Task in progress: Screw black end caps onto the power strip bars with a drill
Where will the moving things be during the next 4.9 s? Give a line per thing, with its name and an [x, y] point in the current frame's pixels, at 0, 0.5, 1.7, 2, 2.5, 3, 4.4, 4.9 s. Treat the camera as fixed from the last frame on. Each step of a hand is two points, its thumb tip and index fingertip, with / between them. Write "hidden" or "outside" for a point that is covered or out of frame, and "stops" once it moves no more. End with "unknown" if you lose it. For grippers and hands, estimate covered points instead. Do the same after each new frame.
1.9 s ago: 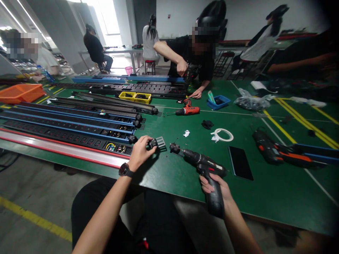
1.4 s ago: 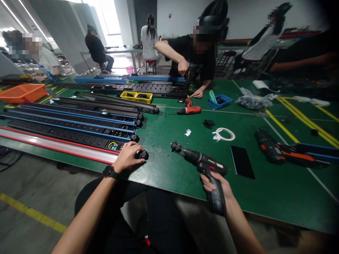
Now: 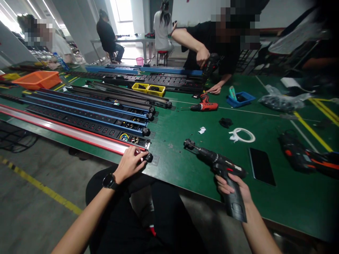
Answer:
black cordless drill: [221, 168] hidden [222, 167] [224, 167] [236, 180] [240, 184] [245, 205] [243, 205]
red power strip bar: [68, 131] [55, 136] [106, 135] [114, 136] [124, 138] stops
black end cap: [150, 158] [147, 160] [168, 165] [171, 162] stops
left hand: [145, 161]/[148, 153] [142, 163]/[147, 154] [165, 162]/[163, 163] [169, 158]/[165, 159] [180, 151]/[178, 150] [185, 151]/[182, 151] [178, 172]/[176, 170] [176, 172]/[175, 170]

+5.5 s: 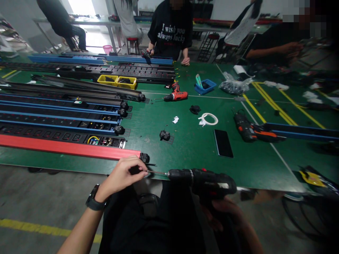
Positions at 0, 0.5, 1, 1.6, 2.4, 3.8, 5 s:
black cordless drill: [207, 185] [204, 189] [203, 192] [206, 180] [189, 167] [186, 165] [184, 163]
red power strip bar: [68, 148] [68, 148] [68, 148] [76, 147] [85, 144] [86, 143] [106, 152]
left hand: [147, 172]/[146, 172] [146, 178]/[147, 177] [148, 179]/[150, 174] [145, 164]/[146, 151] [143, 162]/[144, 151] [144, 166]/[144, 149] [145, 164]/[141, 153]
right hand: [213, 204]/[210, 208] [210, 204]/[204, 216] [208, 211]/[205, 221] [207, 194]/[196, 193] [191, 178]/[183, 179] [188, 176]/[180, 178] [189, 175]/[180, 176]

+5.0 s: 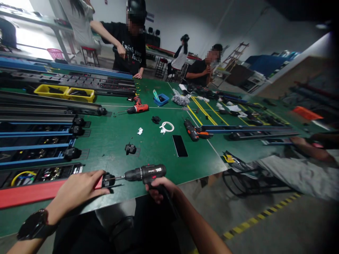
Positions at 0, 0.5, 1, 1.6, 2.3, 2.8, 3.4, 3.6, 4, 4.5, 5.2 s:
black cordless drill: [149, 174] [150, 175] [150, 176] [150, 176] [149, 176] [149, 176] [165, 167] [164, 167] [163, 167] stops
red power strip bar: [45, 192] [52, 197] [34, 204] outside outside outside outside outside outside outside outside
left hand: [108, 188]/[104, 175] [108, 188]/[103, 178] [108, 189]/[102, 177] [108, 190]/[98, 179] [108, 189]/[98, 179] [108, 189]/[98, 179] [102, 194]/[102, 170] [91, 190]/[91, 175] [86, 194]/[86, 182] [84, 199]/[82, 197] [92, 200]/[95, 181]

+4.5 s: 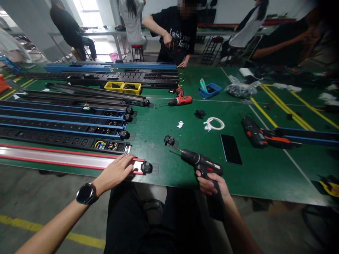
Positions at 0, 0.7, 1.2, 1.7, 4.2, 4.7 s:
black cordless drill: [204, 166] [203, 165] [203, 165] [203, 165] [204, 168] [214, 181]
red power strip bar: [69, 159] [67, 160] [72, 160] [63, 164] [79, 158] [79, 158]
black end cap: [148, 168] [151, 168] [155, 165] [155, 169] stops
left hand: [132, 171]/[131, 170] [138, 175]/[140, 160] [140, 173]/[144, 161] [138, 176]/[143, 168] [126, 144]/[126, 141] [148, 141]/[146, 141]
right hand: [207, 175]/[201, 174] [207, 174]/[199, 174] [207, 174]/[200, 174] [206, 173]/[200, 173] [198, 178]/[191, 172] [210, 193]/[202, 186]

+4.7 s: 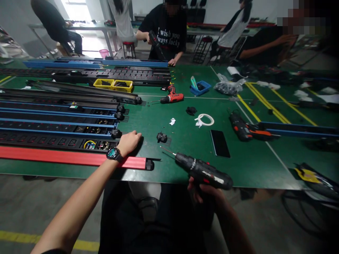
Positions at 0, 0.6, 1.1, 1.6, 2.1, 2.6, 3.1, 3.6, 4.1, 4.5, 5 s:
black cordless drill: [204, 174] [204, 182] [204, 185] [204, 179] [195, 173] [193, 171] [193, 171] [193, 171] [193, 172] [193, 173] [199, 172]
red power strip bar: [71, 158] [71, 158] [71, 158] [75, 159] [84, 156] [84, 156] [83, 155] [83, 155] [76, 156] [73, 156] [68, 156]
left hand: [141, 139]/[138, 139] [144, 166]/[142, 164] [145, 170]/[144, 170] [148, 175]/[149, 156] [149, 169]/[148, 159] [146, 170]/[143, 158] [147, 170]/[139, 161] stops
right hand: [200, 186]/[193, 180] [203, 199]/[195, 192] [205, 203]/[196, 196] [207, 193]/[206, 198] [197, 184]/[188, 187] [196, 182]/[190, 186] [195, 182]/[191, 187] [194, 183]/[195, 190] [193, 184]/[195, 190] [193, 185]/[192, 188] [201, 187]/[194, 187]

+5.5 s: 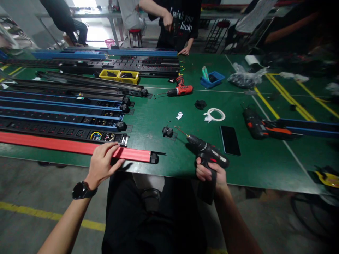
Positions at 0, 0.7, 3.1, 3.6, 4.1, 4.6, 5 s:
red power strip bar: [73, 147] [66, 145] [71, 150] [60, 147] [34, 144] [26, 144] [26, 144]
black end cap: [155, 157] [155, 157] [152, 162] [142, 160] [130, 158] stops
left hand: [122, 158]/[121, 145] [113, 154]/[119, 147] [149, 169]/[150, 155] [139, 165]/[140, 153] [126, 163]/[130, 150] [99, 145]/[104, 140] [115, 143]/[121, 133]

